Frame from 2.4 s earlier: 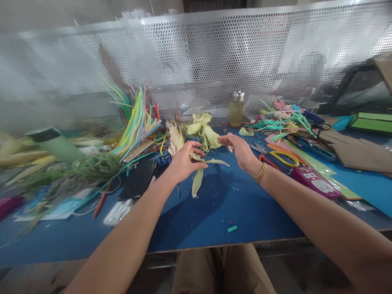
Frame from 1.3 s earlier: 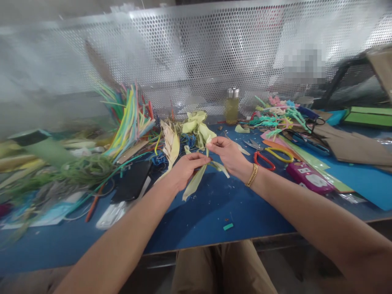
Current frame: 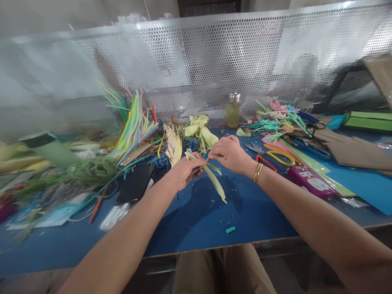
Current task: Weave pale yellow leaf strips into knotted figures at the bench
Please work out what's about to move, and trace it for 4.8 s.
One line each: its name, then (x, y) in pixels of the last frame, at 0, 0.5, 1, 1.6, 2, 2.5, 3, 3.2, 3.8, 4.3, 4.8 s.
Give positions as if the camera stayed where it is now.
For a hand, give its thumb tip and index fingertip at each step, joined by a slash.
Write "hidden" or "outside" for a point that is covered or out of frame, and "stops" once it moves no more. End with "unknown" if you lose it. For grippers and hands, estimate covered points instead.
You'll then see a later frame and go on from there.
pale yellow knotted leaf strip figure: (205, 164) (204, 156) (199, 155) (203, 155) (198, 155) (207, 163) (209, 164) (209, 163) (211, 162) (209, 165) (211, 162)
left hand: (210, 162)/(201, 163) (205, 156)/(204, 151) (203, 158)/(201, 156) (205, 158)/(203, 152) (202, 153)/(197, 152) (210, 164)/(210, 166) (216, 165)/(215, 162) (216, 166)/(216, 164) (215, 163)/(214, 165) (213, 167)/(211, 168) (214, 164)/(212, 164)
right hand: (209, 156)/(211, 161) (208, 164)/(208, 164) (207, 158)/(210, 165) (206, 161)/(206, 168) (203, 165)/(205, 174) (201, 158)/(197, 157) (209, 147)/(210, 159) (209, 147)/(210, 159) (208, 146)/(205, 151) (207, 164)/(206, 162) (207, 155)/(213, 160)

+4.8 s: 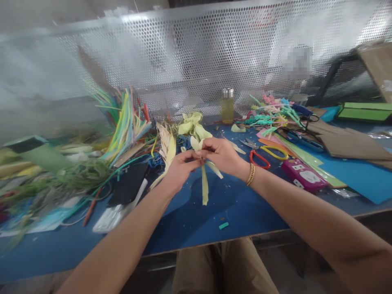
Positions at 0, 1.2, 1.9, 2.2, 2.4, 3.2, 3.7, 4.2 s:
pale yellow knotted leaf strip figure: (203, 159) (198, 151) (196, 150) (198, 148) (197, 150) (204, 151) stops
left hand: (206, 162)/(204, 161) (197, 156)/(196, 149) (199, 155)/(193, 150) (197, 153)/(195, 150) (195, 154)/(198, 152) (205, 158)/(205, 163) (197, 150)/(205, 160) (204, 157)/(205, 158)
right hand: (198, 153)/(205, 157) (214, 146)/(200, 139) (198, 153)/(199, 151) (201, 149)/(201, 151) (201, 151)/(201, 153) (199, 146)/(204, 147) (200, 150)/(202, 150) (199, 145)/(203, 149)

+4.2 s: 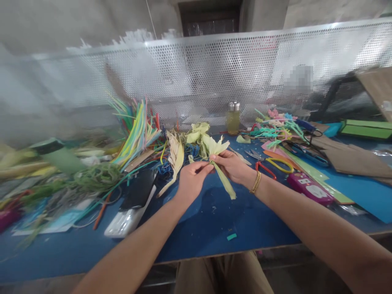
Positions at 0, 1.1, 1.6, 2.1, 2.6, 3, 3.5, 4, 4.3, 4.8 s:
pale yellow knotted leaf strip figure: (213, 161) (203, 160) (208, 163) (210, 164) (211, 166) (208, 169) (210, 166) (213, 168) (213, 169) (203, 166)
left hand: (214, 167)/(214, 168) (208, 164)/(204, 164) (214, 169)/(213, 170) (211, 165)/(211, 169) (212, 167)/(211, 172) (216, 170)/(214, 175) (214, 166)/(212, 166) (217, 170)/(213, 173) (216, 169)/(213, 173) (207, 167)/(205, 167)
right hand: (210, 155)/(212, 159) (212, 165)/(207, 167) (209, 161)/(212, 166) (211, 156)/(214, 163) (211, 155)/(216, 162) (209, 161)/(211, 150) (210, 155)/(215, 165) (212, 155)/(215, 163) (213, 152)/(216, 161) (200, 177)/(197, 164)

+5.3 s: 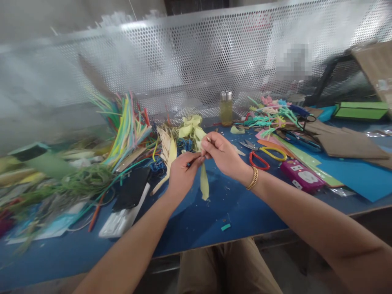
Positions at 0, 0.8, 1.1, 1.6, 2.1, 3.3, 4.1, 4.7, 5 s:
pale yellow knotted leaf strip figure: (203, 161) (203, 163) (200, 158) (199, 154) (196, 155) (193, 151) (191, 154) (173, 147) (173, 146)
left hand: (203, 159)/(205, 159) (205, 162)/(206, 166) (201, 158)/(200, 162) (199, 157)/(196, 154) (199, 158)/(199, 156) (193, 155)/(192, 150) (191, 153)/(186, 151) (173, 146)/(169, 147) (173, 147)/(168, 146)
right hand: (202, 143)/(205, 149) (202, 150)/(204, 156) (200, 146)/(202, 144) (199, 152)/(200, 155) (196, 157)/(196, 157) (194, 155)/(195, 156) (193, 164)/(197, 161) (196, 169)/(198, 166) (196, 167)/(197, 165)

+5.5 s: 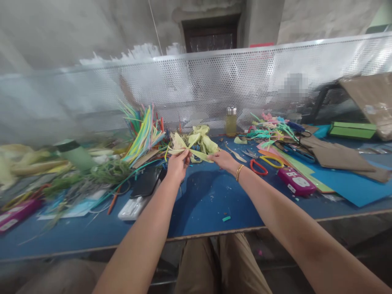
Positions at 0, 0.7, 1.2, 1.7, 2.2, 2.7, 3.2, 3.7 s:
pale yellow knotted leaf strip figure: (189, 150) (204, 155) (203, 157) (205, 157) (202, 158) (202, 158) (204, 152) (204, 154)
left hand: (191, 150)/(186, 149) (205, 155)/(204, 155) (203, 156)/(202, 156) (204, 155)/(202, 160) (202, 153)/(198, 158) (200, 151)/(196, 157) (204, 153)/(205, 153) (206, 157)/(206, 156)
right hand: (206, 157)/(216, 163) (201, 154)/(202, 158) (200, 159)/(204, 160) (202, 158)/(206, 160) (202, 160)/(202, 161) (200, 159)/(202, 160) (202, 153)/(205, 154) (203, 155)/(207, 156)

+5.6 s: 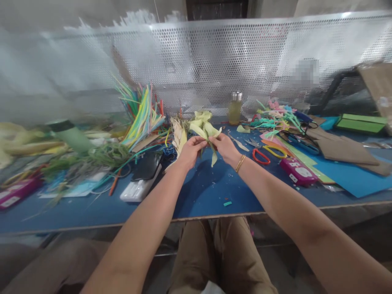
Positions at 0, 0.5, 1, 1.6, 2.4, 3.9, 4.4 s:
left hand: (209, 143)/(204, 141) (209, 144)/(204, 141) (208, 141)/(206, 149) (209, 143)/(206, 149) (206, 142)/(204, 147) (204, 141)/(204, 142) (206, 141)/(207, 142)

